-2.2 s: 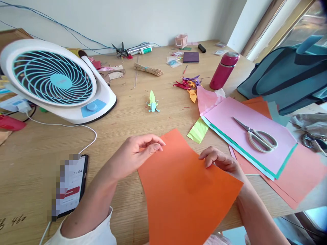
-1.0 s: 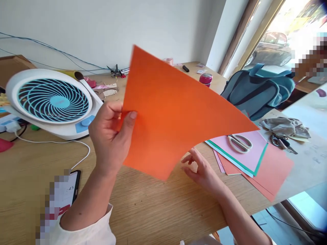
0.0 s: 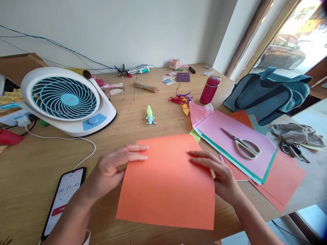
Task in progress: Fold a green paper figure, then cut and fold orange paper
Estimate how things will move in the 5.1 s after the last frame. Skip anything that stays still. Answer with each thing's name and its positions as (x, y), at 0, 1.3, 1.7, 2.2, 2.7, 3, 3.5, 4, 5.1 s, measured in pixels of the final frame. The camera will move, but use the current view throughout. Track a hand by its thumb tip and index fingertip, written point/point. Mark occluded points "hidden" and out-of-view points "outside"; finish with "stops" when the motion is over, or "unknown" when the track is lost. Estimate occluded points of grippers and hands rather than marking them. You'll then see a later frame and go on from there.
orange paper sheet: (168, 180) (168, 168) (170, 170) (167, 183) (168, 188) (165, 185) (166, 184) (166, 185) (165, 187)
left hand: (138, 166)/(146, 161) (169, 156)/(165, 147) (173, 162)/(167, 150) (175, 164)/(169, 157) (173, 167)/(163, 168) (166, 165)/(162, 169) (165, 162)/(162, 171) (166, 161)/(162, 171) (166, 163)/(165, 168)
right hand: (197, 176)/(191, 161) (190, 166)/(191, 158) (190, 166)/(192, 157) (191, 168)/(192, 158) (185, 159)/(186, 164) (183, 159)/(184, 165) (185, 158)/(185, 165) (186, 157)/(185, 166) (184, 159)/(183, 164)

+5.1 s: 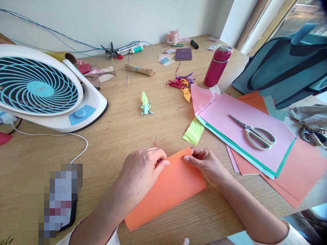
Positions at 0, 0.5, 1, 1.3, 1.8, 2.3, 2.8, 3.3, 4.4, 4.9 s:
orange paper sheet: (163, 189) (163, 189) (164, 191) (164, 191) (164, 190) (166, 187) (165, 186) (164, 186) (168, 195) (174, 187)
left hand: (164, 161)/(163, 166) (163, 161)/(163, 167) (164, 162)/(163, 167) (164, 162)/(162, 167) (164, 162)/(163, 167) (165, 160)/(164, 165) (164, 160)/(163, 164) (164, 160)/(162, 165) (169, 165)/(169, 171) (162, 161)/(162, 166)
right hand: (185, 157)/(184, 161) (185, 154)/(187, 161) (186, 153)/(191, 163) (186, 153)/(192, 163) (187, 154)/(191, 163) (187, 152)/(190, 161) (188, 152)/(190, 160) (187, 154)/(189, 161) (179, 164)/(179, 166) (187, 159)/(187, 165)

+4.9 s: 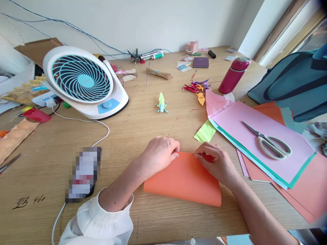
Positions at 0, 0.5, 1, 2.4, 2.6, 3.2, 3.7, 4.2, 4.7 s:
orange paper sheet: (183, 177) (183, 169) (183, 167) (185, 174) (185, 173) (185, 174) (188, 178) (191, 180) (185, 182)
left hand: (175, 152)/(174, 157) (168, 144)/(166, 146) (170, 140)/(166, 144) (165, 152)/(164, 155) (164, 152)/(164, 155) (172, 155)/(177, 157) (178, 163)/(182, 163) (184, 166)/(187, 164) (184, 165)/(187, 163)
right hand: (198, 154)/(197, 159) (205, 151)/(203, 156) (206, 150)/(205, 154) (197, 153)/(198, 157) (197, 153)/(196, 156) (196, 153)/(196, 153) (196, 154)/(193, 156) (201, 162)/(191, 158) (193, 176)/(187, 166)

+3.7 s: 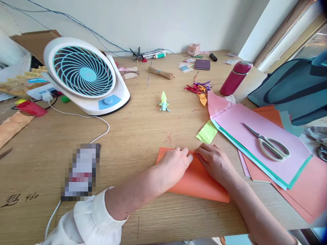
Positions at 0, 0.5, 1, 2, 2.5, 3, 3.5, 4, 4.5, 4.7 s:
orange paper sheet: (190, 177) (192, 179) (187, 181) (195, 168) (193, 173) stops
left hand: (180, 162)/(184, 162) (186, 165)/(189, 163) (186, 164)/(189, 163) (183, 162)/(189, 159) (183, 161)/(190, 159) (192, 174)/(190, 160) (192, 176)/(190, 160) (192, 176)/(191, 160) (193, 177)/(192, 157) (193, 178)/(193, 157)
right hand: (198, 153)/(195, 156) (204, 162)/(193, 157) (196, 175)/(189, 165) (179, 198)/(177, 178) (180, 214)/(177, 189) (188, 222)/(180, 200) (194, 218)/(188, 196) (196, 236)/(184, 208) (192, 235)/(179, 211) outside/(180, 226)

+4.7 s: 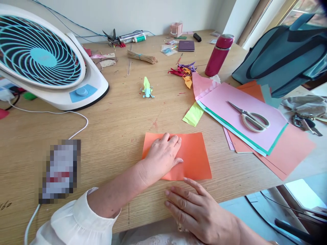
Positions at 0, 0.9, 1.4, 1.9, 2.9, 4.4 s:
orange paper sheet: (181, 156) (184, 154) (175, 158) (164, 154) (160, 157) (158, 159)
left hand: (181, 159)/(179, 139) (183, 157)/(180, 139) (179, 144)/(178, 131) (167, 132)/(162, 136) (163, 133)/(153, 143) (160, 135)/(153, 143)
right hand: (183, 220)/(168, 205) (206, 177)/(210, 179) (204, 177)/(206, 183) (201, 161)/(198, 147) (184, 127)/(183, 138) (181, 129)/(181, 137)

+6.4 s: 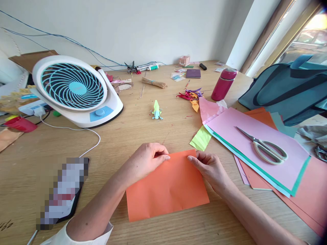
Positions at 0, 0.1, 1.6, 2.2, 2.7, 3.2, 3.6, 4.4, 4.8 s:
orange paper sheet: (167, 186) (167, 186) (166, 187) (167, 185) (168, 185) (168, 187) (170, 189) (173, 184) (167, 184)
left hand: (168, 157)/(167, 163) (168, 157)/(167, 163) (168, 157)/(167, 163) (169, 158)/(167, 162) (169, 159)/(166, 162) (170, 161)/(168, 162) (169, 163)/(174, 167) (184, 198)/(181, 171) (179, 191)/(181, 171)
right hand: (191, 157)/(192, 166) (191, 157)/(192, 166) (190, 156)/(189, 165) (189, 160)/(192, 165) (188, 160)/(189, 164) (190, 161)/(188, 153) (189, 162)/(183, 164) (189, 178)/(179, 168) (206, 208)/(188, 193)

